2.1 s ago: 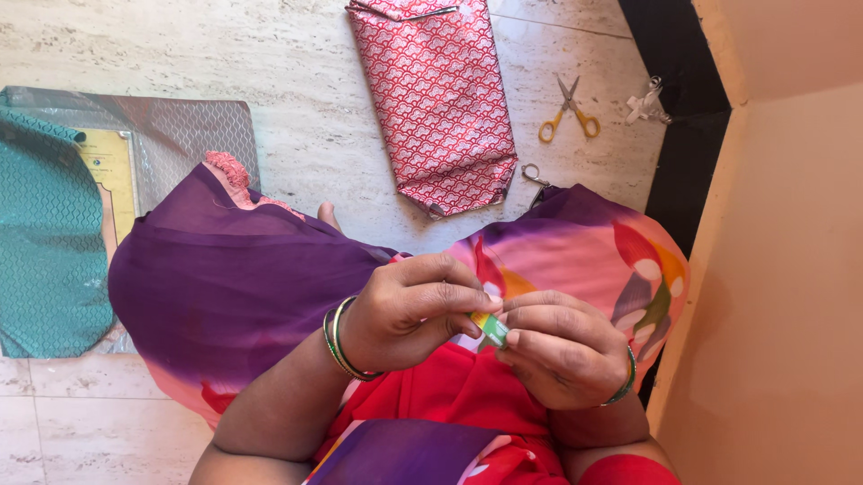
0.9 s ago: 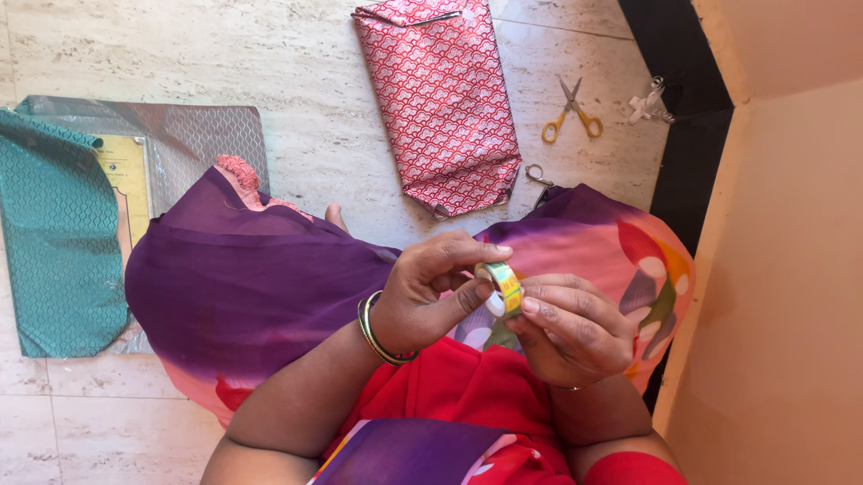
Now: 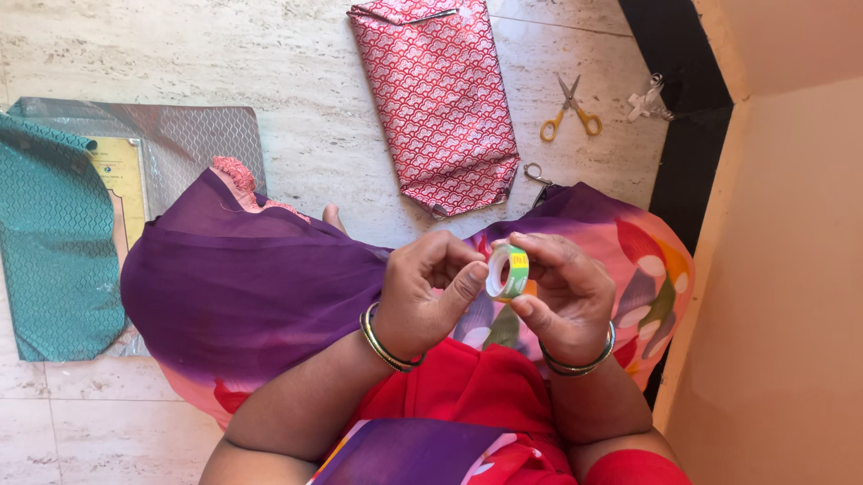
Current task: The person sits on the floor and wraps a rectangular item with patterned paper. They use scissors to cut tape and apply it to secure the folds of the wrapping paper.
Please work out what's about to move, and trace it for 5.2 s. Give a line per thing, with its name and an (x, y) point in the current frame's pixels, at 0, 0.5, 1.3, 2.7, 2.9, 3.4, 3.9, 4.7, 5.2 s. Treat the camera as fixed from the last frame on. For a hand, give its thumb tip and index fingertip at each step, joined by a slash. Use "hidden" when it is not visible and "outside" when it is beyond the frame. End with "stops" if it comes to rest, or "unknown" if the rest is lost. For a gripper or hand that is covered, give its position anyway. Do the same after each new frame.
small green and yellow tape roll: (507, 272) (509, 275) (519, 267) (511, 254) (514, 256) (506, 259) (509, 264) (498, 268) (498, 276)
left hand: (483, 269)/(477, 268) (504, 310)/(499, 287) (500, 296)/(493, 284) (494, 280)/(488, 274) (493, 280)/(486, 276) (489, 280)/(477, 281) (495, 290)/(499, 263) (477, 290)/(481, 276) (489, 303)/(486, 288)
right hand: (513, 302)/(520, 238) (533, 273)/(514, 257) (520, 263)/(521, 234) (518, 241)/(523, 237) (514, 245)/(525, 239) (506, 247)/(515, 244) (492, 261)/(489, 242) (494, 309)/(496, 229) (493, 310)/(498, 237)

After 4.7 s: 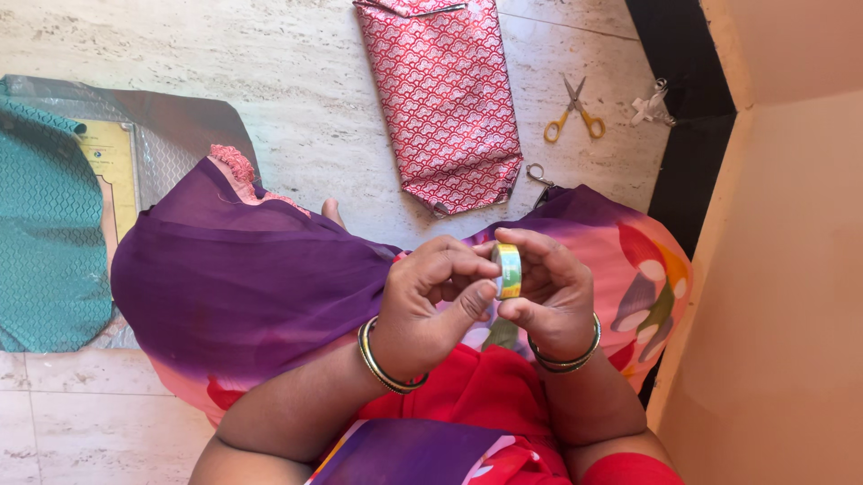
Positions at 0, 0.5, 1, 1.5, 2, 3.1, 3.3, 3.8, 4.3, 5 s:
small green and yellow tape roll: (507, 269) (508, 278) (499, 277) (489, 273) (497, 254) (504, 256) (500, 253) (499, 258) stops
left hand: (485, 292)/(489, 277) (498, 306)/(495, 290) (497, 307)/(498, 267) (486, 295)/(491, 266) (494, 285)/(486, 257) (493, 278)/(484, 273) (484, 270)/(479, 269) (493, 282)/(486, 275) (484, 276)/(481, 271) (489, 277)/(488, 251)
right hand: (502, 312)/(505, 230) (500, 312)/(509, 239) (492, 308)/(501, 240) (490, 310)/(499, 244) (531, 261)/(492, 226) (518, 264)/(516, 222) (506, 290)/(513, 222) (507, 290)/(504, 225) (511, 293)/(504, 229) (499, 290)/(504, 228)

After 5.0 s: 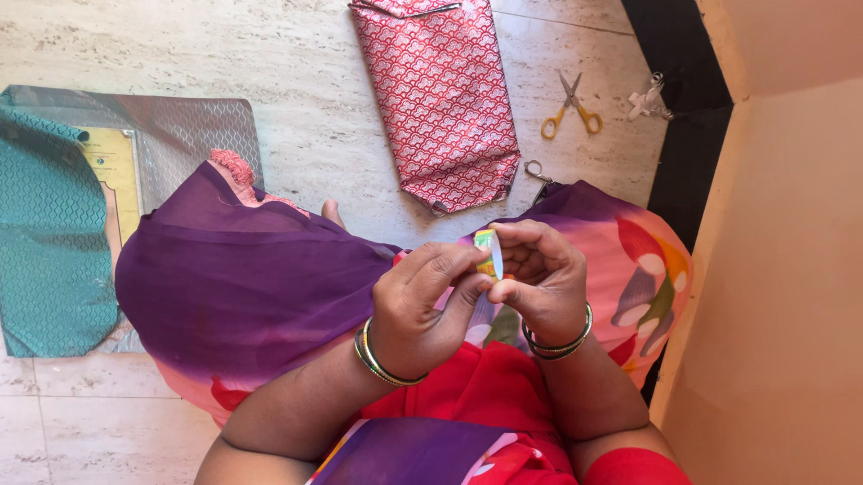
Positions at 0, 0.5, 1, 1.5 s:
left hand: (484, 276)/(481, 250) (487, 267)/(479, 261) (479, 266)/(471, 265) (473, 269)/(468, 266)
right hand: (495, 289)/(500, 227) (495, 282)/(506, 225) (485, 281)/(506, 223) (476, 277)/(515, 234)

